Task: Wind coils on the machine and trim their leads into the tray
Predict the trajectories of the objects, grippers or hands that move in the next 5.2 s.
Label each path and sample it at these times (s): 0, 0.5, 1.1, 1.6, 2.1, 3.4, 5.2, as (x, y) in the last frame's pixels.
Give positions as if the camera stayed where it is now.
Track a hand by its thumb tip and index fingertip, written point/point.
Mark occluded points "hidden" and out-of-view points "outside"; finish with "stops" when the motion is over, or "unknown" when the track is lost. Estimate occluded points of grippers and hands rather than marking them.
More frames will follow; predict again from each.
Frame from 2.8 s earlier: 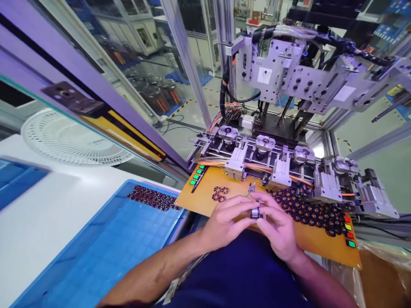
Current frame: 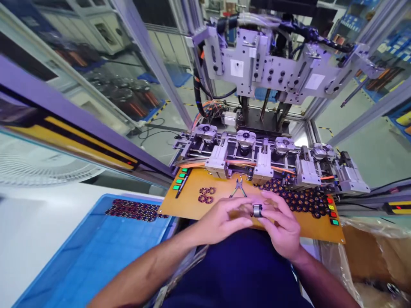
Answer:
bare black stator core: (257, 210) (249, 192) (286, 140) stops
bare black stator core: hidden hidden hidden hidden hidden (263, 215) (322, 150)
left hand: (249, 219)/(256, 203) (230, 207)/(230, 190) (205, 196)/(195, 183) (204, 195)/(197, 184) (204, 195)/(196, 184) (261, 222)/(267, 211) unknown
right hand: (263, 216)/(259, 215) (254, 193)/(250, 195) (289, 143)/(284, 144) (292, 144)/(282, 143) (295, 152)/(282, 145) (267, 222)/(264, 218) (333, 160)/(319, 153)

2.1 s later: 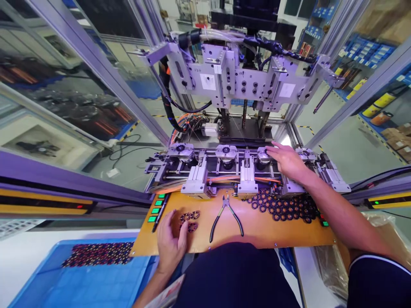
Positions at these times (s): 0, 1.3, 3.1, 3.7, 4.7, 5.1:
bare black stator core: hidden (248, 245) (304, 154) stops
stator wound with red wire: (183, 226) (183, 226) hidden (174, 227) (174, 235) (162, 241)
left hand: (186, 221)/(176, 210) (248, 251)/(253, 237) unknown
right hand: (279, 160)/(265, 154) (254, 250)/(250, 247) (315, 163)/(302, 157) (345, 222)/(340, 213) unknown

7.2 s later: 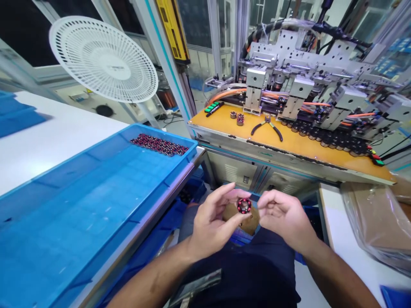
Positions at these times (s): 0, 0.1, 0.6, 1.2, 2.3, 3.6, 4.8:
stator wound with red wire: (244, 205) (246, 209) (250, 215) (255, 222) (258, 236) (257, 240) (264, 233)
left hand: (247, 216)/(233, 185) (249, 219)/(236, 187) (250, 227)/(241, 190) (257, 236)/(259, 216) (257, 252)/(262, 229) (262, 267)/(266, 235) (268, 258)/(271, 224)
right hand: (253, 222)/(259, 212) (251, 214)/(257, 213) (262, 215)/(262, 224) (261, 219)/(267, 230) (263, 214)/(271, 221) (267, 239)/(270, 253) (275, 231)/(272, 236)

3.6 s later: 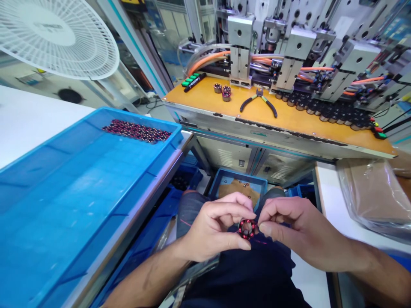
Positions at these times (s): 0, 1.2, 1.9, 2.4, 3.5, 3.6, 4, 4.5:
stator wound with red wire: (247, 228) (254, 221) (257, 215) (253, 230) (247, 219) (244, 230) (242, 213) (249, 226)
left hand: (253, 257)/(256, 223) (259, 246)/(262, 211) (248, 254)/(245, 231) (244, 239)/(254, 216) (230, 264)/(217, 229) (211, 262)/(218, 219) (241, 242)/(238, 216) (241, 221)/(254, 223)
right hand: (258, 226)/(262, 240) (267, 218)/(263, 224) (272, 213)/(268, 217) (268, 229)/(263, 234) (268, 222)/(264, 219) (265, 225)/(261, 228) (267, 222)/(265, 220) (267, 217)/(260, 223)

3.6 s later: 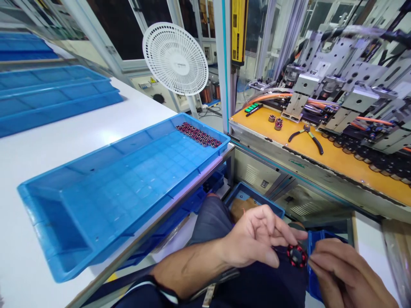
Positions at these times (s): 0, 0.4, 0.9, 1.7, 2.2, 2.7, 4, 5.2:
stator wound with red wire: (297, 256) (294, 238) (301, 253) (297, 230) (300, 230) (297, 227) (285, 227) (270, 212)
wire cutters with black and green handles: (306, 136) (306, 136) (306, 136) (306, 136) (306, 136) (306, 136) (306, 136) (308, 247)
left hand: (278, 271)/(273, 235) (294, 266)/(288, 240) (297, 245)/(300, 254) (298, 247)/(294, 232) (285, 218)/(287, 210) (305, 244)/(313, 226) (277, 237)/(291, 238) (269, 222)/(277, 220)
right hand: (314, 260)/(310, 261) (315, 258)/(313, 254) (322, 252)/(317, 255) (305, 241)/(303, 252) (299, 243)/(297, 227) (301, 239)/(303, 233) (297, 241)/(302, 265) (302, 261)/(299, 237)

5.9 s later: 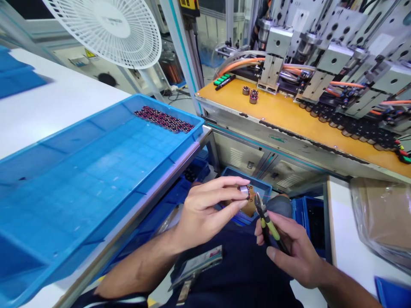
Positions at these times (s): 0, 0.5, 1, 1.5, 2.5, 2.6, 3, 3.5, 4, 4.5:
stator wound with red wire: (243, 192) (244, 193) (246, 195) (244, 197) (241, 195) (240, 195) (230, 188) (154, 168) (177, 134) (169, 127)
wire cutters with black and green handles: (268, 224) (266, 226) (278, 231) (268, 229) (275, 218) (276, 218) (294, 163) (293, 108) stops
left hand: (243, 202)/(249, 198) (244, 201)/(250, 199) (241, 207)/(228, 197) (236, 209)/(230, 200) (234, 205)/(238, 188) (233, 203)/(243, 192) (229, 196)/(230, 182) (151, 164)/(158, 164) (182, 131)/(181, 131) (178, 124)/(175, 122)
right hand: (269, 248)/(262, 211) (266, 241)/(254, 221) (281, 253)/(278, 217) (274, 260)/(272, 217) (273, 236)/(264, 208) (274, 231)/(264, 208) (292, 178)/(290, 151) (292, 115)/(300, 109) (292, 116)/(299, 109) (291, 115)/(295, 110)

